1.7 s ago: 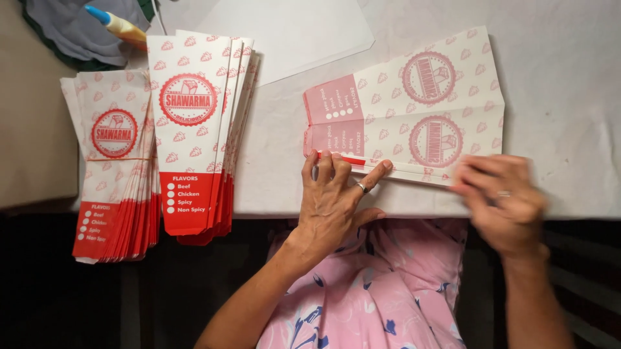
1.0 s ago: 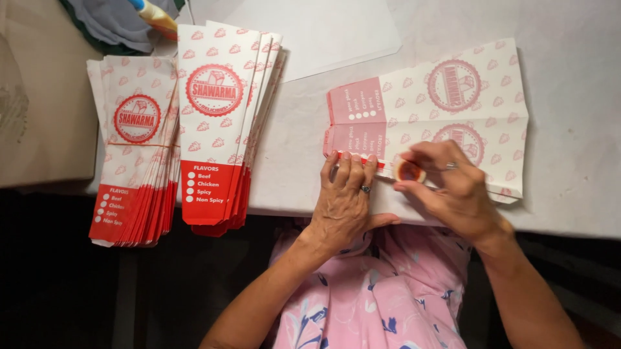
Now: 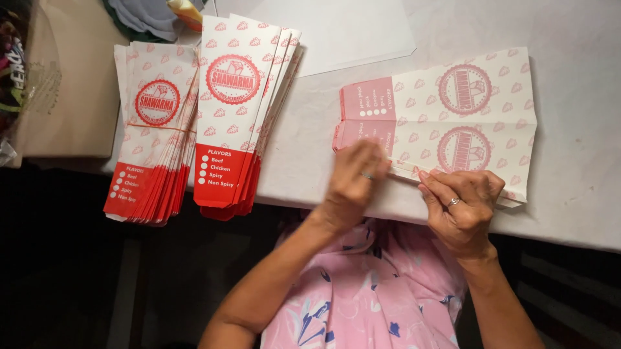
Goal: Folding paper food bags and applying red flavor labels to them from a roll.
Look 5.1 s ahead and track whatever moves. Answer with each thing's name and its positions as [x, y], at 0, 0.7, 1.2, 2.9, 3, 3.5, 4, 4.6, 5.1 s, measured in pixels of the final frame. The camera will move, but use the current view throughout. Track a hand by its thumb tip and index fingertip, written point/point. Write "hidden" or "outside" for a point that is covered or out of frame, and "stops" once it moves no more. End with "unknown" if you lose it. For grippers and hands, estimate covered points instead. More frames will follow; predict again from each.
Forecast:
small round cream cap with red inside: [355, 146] [319, 128] [315, 134] stops
red and white shawarma paper bag: [441, 125] [444, 123] [443, 125] [454, 101] [444, 115] [445, 121] [430, 125] [441, 132] [448, 132]
left hand: [392, 165]/[388, 157] [329, 134]/[323, 122] [355, 148]/[360, 145] [404, 182]/[390, 167] [403, 184]/[391, 162] [414, 177]/[398, 142] [411, 176]/[397, 141] [397, 160]/[395, 143] [377, 128]/[377, 131]
right hand: [418, 182]/[422, 179] [418, 179]/[423, 176] [421, 174]/[426, 173] [431, 138]/[439, 152] [426, 140]/[430, 165] [456, 66]/[456, 69] [461, 86]/[463, 90] [411, 147]/[415, 151] [415, 154]/[416, 154]

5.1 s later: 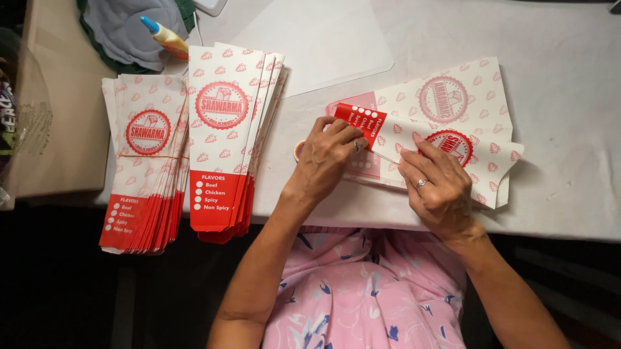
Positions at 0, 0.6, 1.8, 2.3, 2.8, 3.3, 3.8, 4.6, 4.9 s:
left hand: [363, 142]/[363, 145] [358, 135]/[366, 141] [358, 141]/[365, 144] [366, 146]/[386, 145] [416, 218]/[415, 149] [414, 210]/[403, 158] [414, 215]/[408, 167] [417, 215]/[415, 152] [417, 213]/[408, 162]
right hand: [401, 165]/[401, 165] [455, 176]/[453, 177] [465, 169]/[462, 175] [483, 180]/[470, 180] [453, 194]/[460, 185] [301, 155]/[297, 151] [344, 122]/[347, 116] [409, 128]/[408, 114] [344, 121]/[343, 112]

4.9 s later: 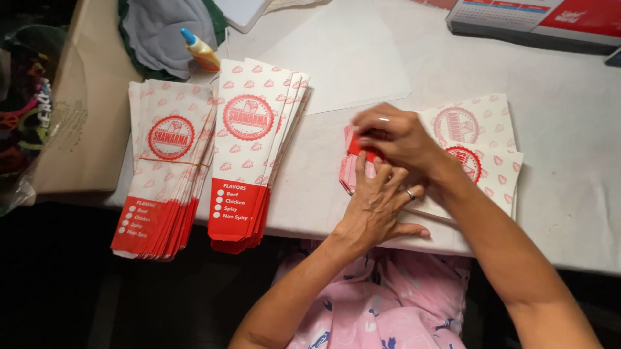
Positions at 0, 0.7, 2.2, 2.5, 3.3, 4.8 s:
small round cream cap with red inside: hidden [493, 201] [543, 166] stops
red and white shawarma paper bag: [439, 163] [442, 164] [437, 163] [437, 163] [335, 106] [225, 129]
left hand: [430, 234]/[423, 184] [430, 233]/[439, 173] [398, 168]/[428, 170] [402, 168]/[425, 172] [296, 136]/[295, 109] [186, 159]/[185, 137]
right hand: [364, 140]/[364, 132] [486, 209]/[497, 203] [535, 165]/[538, 163] [540, 159]/[549, 157] [611, 68]/outside unknown

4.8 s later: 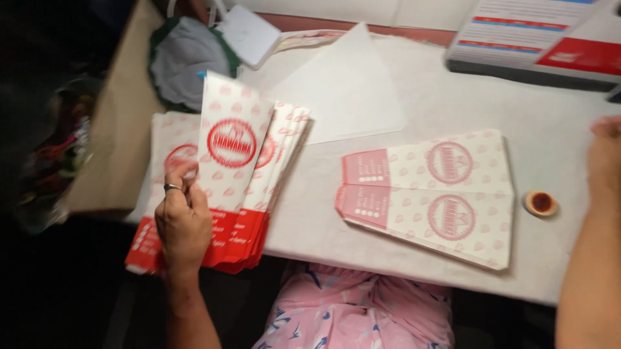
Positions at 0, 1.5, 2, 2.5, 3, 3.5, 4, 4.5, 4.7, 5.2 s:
red and white shawarma paper bag: [230, 160] [248, 166] [249, 167] [248, 177] stops
left hand: [192, 188]/[192, 169] [279, 207]/[236, 176] [279, 207]/[235, 173] [339, 221]/[319, 188] [358, 230]/[360, 184] [354, 228]/[351, 184] [362, 225]/[355, 210] [362, 222]/[357, 203] stops

